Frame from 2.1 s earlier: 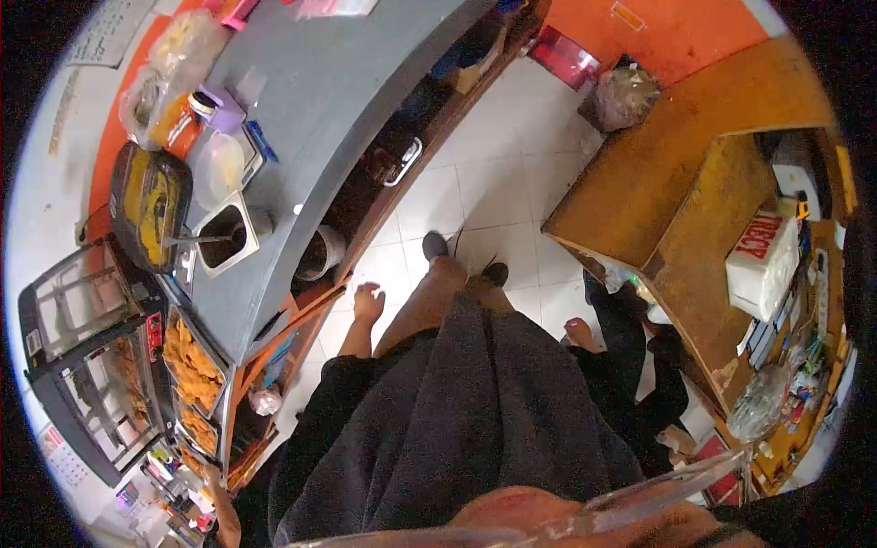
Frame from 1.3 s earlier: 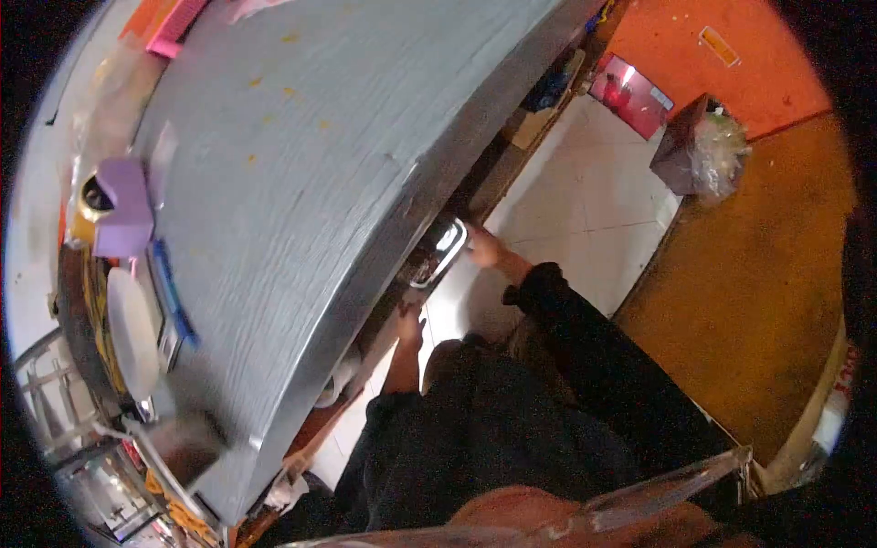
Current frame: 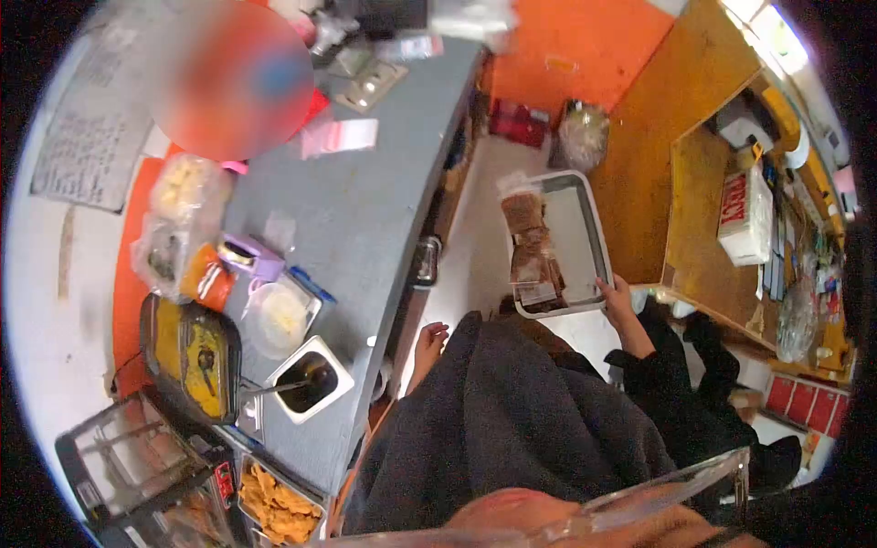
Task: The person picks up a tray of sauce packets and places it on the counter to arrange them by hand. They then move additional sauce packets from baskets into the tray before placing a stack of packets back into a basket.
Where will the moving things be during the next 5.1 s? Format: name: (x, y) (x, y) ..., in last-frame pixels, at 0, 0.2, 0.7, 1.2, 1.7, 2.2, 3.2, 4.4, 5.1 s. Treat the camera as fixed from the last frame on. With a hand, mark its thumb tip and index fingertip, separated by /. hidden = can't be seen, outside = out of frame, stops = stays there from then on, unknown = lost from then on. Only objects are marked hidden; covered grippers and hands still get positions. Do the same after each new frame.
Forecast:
metal tray: (555, 244) (520, 206) (330, 200) (317, 196) (320, 205) stops
brown sauce packet: hidden hidden (238, 73) (238, 73) (238, 73) (248, 80) (260, 92) (316, 239) (313, 235)
brown sauce packet: (521, 208) (476, 166) (282, 218) (275, 220) stops
left hand: (442, 334)/(440, 323) (408, 320)/(409, 309) (348, 257)/(320, 258) (339, 239)/(305, 261) (349, 297)/(350, 300) (346, 291)/(348, 303) (347, 285)/(347, 292) (448, 317)/(446, 331) (401, 273)/(389, 290)
right hand: (595, 281)/(594, 277) (574, 245)/(574, 240) (371, 183)/(382, 176) (309, 130)/(310, 124) (251, 66)/(230, 59) (242, 78)/(236, 77) (265, 92)/(255, 99) (316, 222)/(305, 238) (337, 161)/(320, 171)

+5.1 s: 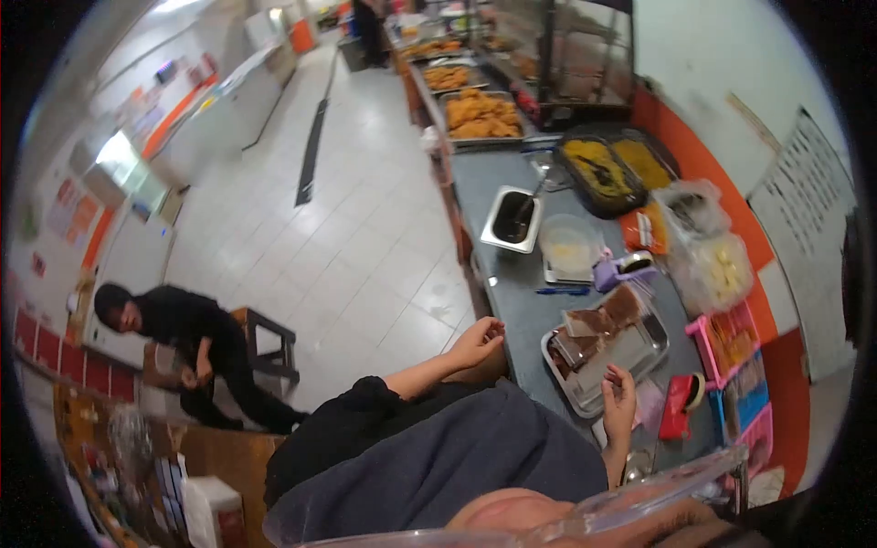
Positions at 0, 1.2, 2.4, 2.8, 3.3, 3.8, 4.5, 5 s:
brown sauce packet: (586, 323) (586, 323) (581, 352) (554, 342) (525, 340) (523, 340) (529, 344) (528, 349)
left hand: (500, 340)/(501, 323) (543, 337)/(545, 323) (579, 345)/(587, 342) (562, 324)/(563, 320) (521, 329)/(527, 331) (514, 332)/(521, 334) (524, 335)/(529, 337) (525, 342)/(529, 342)
right hand: (604, 384)/(611, 366) (562, 390)/(571, 383) (582, 360)/(586, 351) (605, 345)/(605, 337) (588, 352)/(595, 352) (585, 351)/(589, 346) (745, 357)/(758, 353) (659, 308)/(659, 304)

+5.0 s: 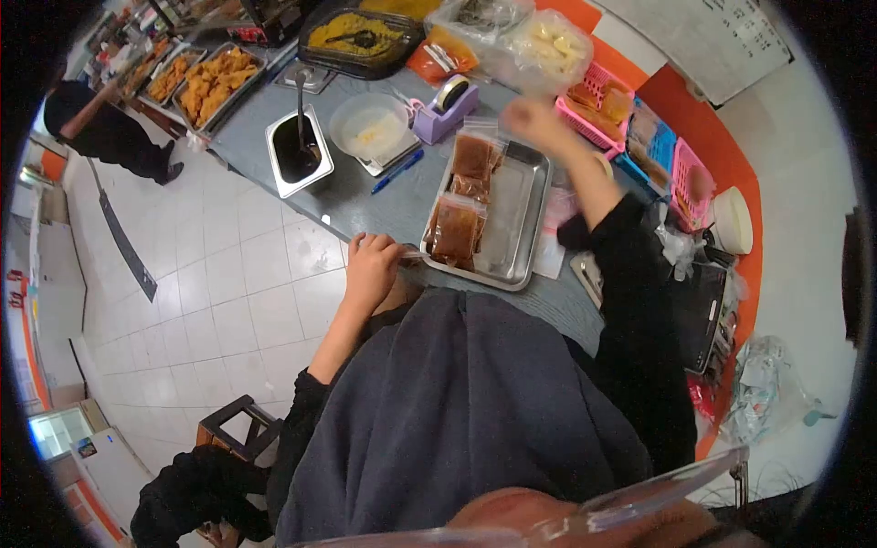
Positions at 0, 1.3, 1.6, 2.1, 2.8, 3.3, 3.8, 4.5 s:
brown sauce packet: (456, 227) (447, 225) (448, 224) (434, 225) (398, 250) (399, 252) (399, 250) hidden
brown sauce packet: hidden hidden hidden hidden (449, 234) (451, 232) (452, 231) (395, 238)
left hand: (397, 255)/(401, 251) (387, 261)/(394, 254) (386, 260)/(394, 255) (390, 263)/(392, 259) (383, 263)/(385, 257) (381, 264)/(386, 259) (382, 264)/(390, 257) (386, 258)/(391, 254)
right hand: (508, 121)/(506, 117) (458, 209)/(461, 203) (457, 210)/(460, 200) (432, 214)/(436, 207) (440, 219)/(440, 209) (456, 230)/(460, 221) (461, 207)/(464, 203) (405, 258)/(401, 253)

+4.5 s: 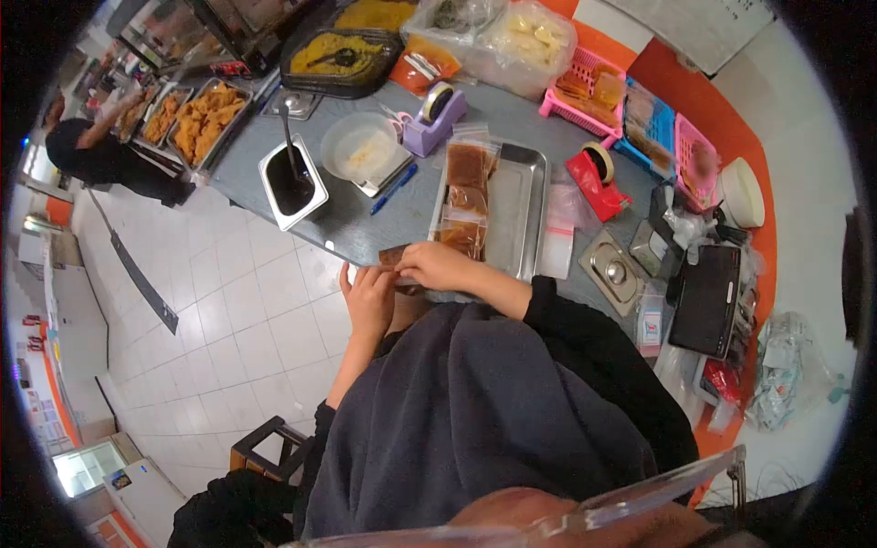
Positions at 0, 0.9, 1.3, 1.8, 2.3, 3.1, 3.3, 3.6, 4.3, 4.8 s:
brown sauce packet: hidden (452, 248) (454, 251) (452, 249) (453, 258) (461, 207) (476, 224) (472, 229) (476, 223) (471, 216)
right hand: (408, 277)/(404, 273) (454, 229)/(454, 221) (466, 251)/(465, 247) (449, 232)/(448, 225) (445, 245)/(445, 242) (485, 202)/(478, 195) (491, 213)/(482, 206) (485, 212)/(480, 206) (489, 216)/(489, 214) (480, 196)/(481, 192)

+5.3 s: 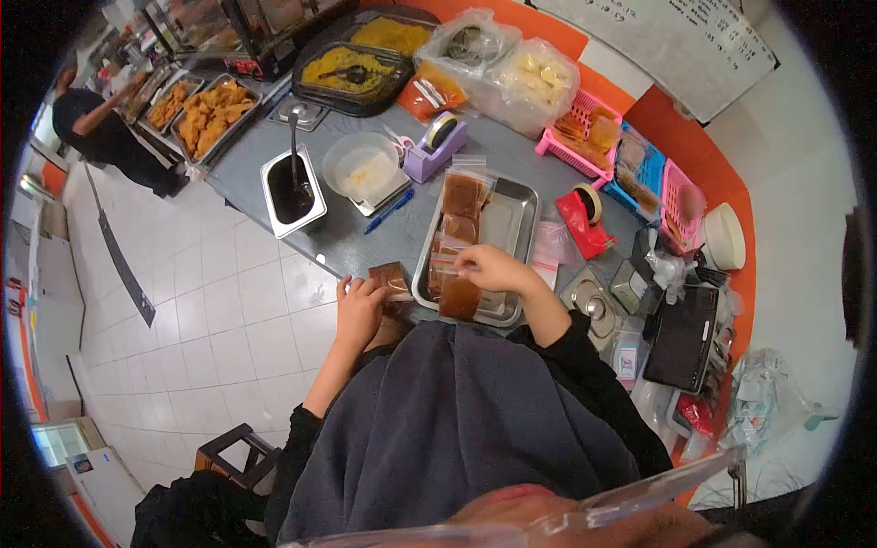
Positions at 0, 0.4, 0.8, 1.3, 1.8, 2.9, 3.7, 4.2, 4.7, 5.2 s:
brown sauce packet: (459, 290) (448, 279) (448, 279) (451, 286) (373, 268) (385, 277) (384, 280) hidden hidden hidden
brown sauce packet: (444, 276) (444, 276) (444, 276) (444, 276) (444, 276) (445, 280) (432, 290) (367, 284) (362, 285) (375, 274)
left hand: (376, 299)/(385, 292) (380, 300)/(389, 291) (375, 301)/(387, 291) (376, 302)/(384, 296) (376, 288)/(381, 279) (375, 293)/(380, 284) (375, 297)/(381, 287) (374, 290)/(381, 282) stops
right hand: (463, 274)/(459, 270) (456, 268)/(456, 257) (454, 269)/(452, 252) (448, 278)/(452, 265) (384, 277)/(386, 272) (460, 255)/(463, 248) (446, 254)/(446, 247) (388, 281)/(386, 275) (391, 293)/(384, 285) (460, 257)/(463, 239)

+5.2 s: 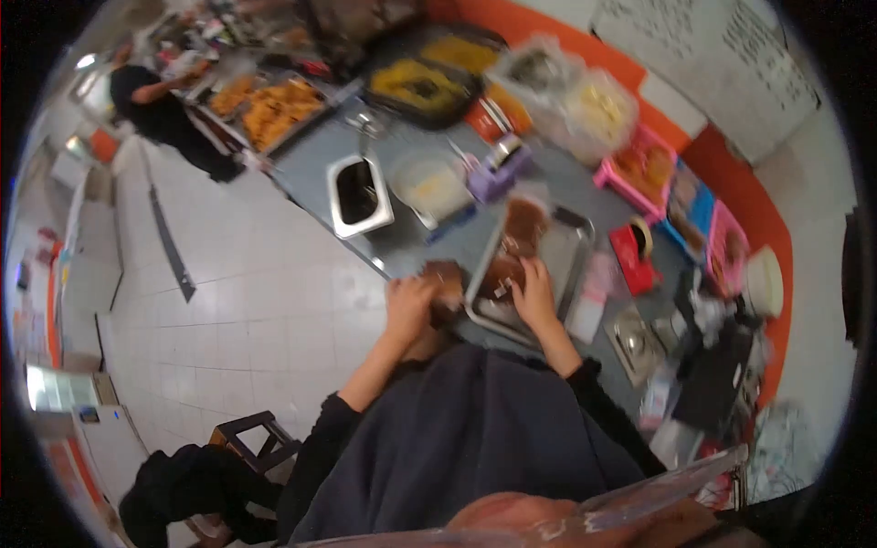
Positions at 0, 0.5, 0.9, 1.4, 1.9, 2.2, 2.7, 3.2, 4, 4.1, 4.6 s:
brown sauce packet: (500, 282) (501, 283) (501, 281) (507, 280) (441, 276) stops
brown sauce packet: (525, 219) (525, 219) (525, 219) (525, 219) (525, 219) (525, 219) (521, 218) (521, 226) (526, 229) (532, 239) (521, 244)
right hand: (516, 279)/(521, 262) (509, 278)/(511, 272) (512, 278)/(512, 269) (517, 276)/(518, 269) (445, 291)/(442, 284) (446, 300)/(441, 294) (525, 202)/(526, 197) (527, 211)/(530, 201) (545, 221)/(543, 215) (544, 230)/(540, 222) (533, 231)/(532, 219)

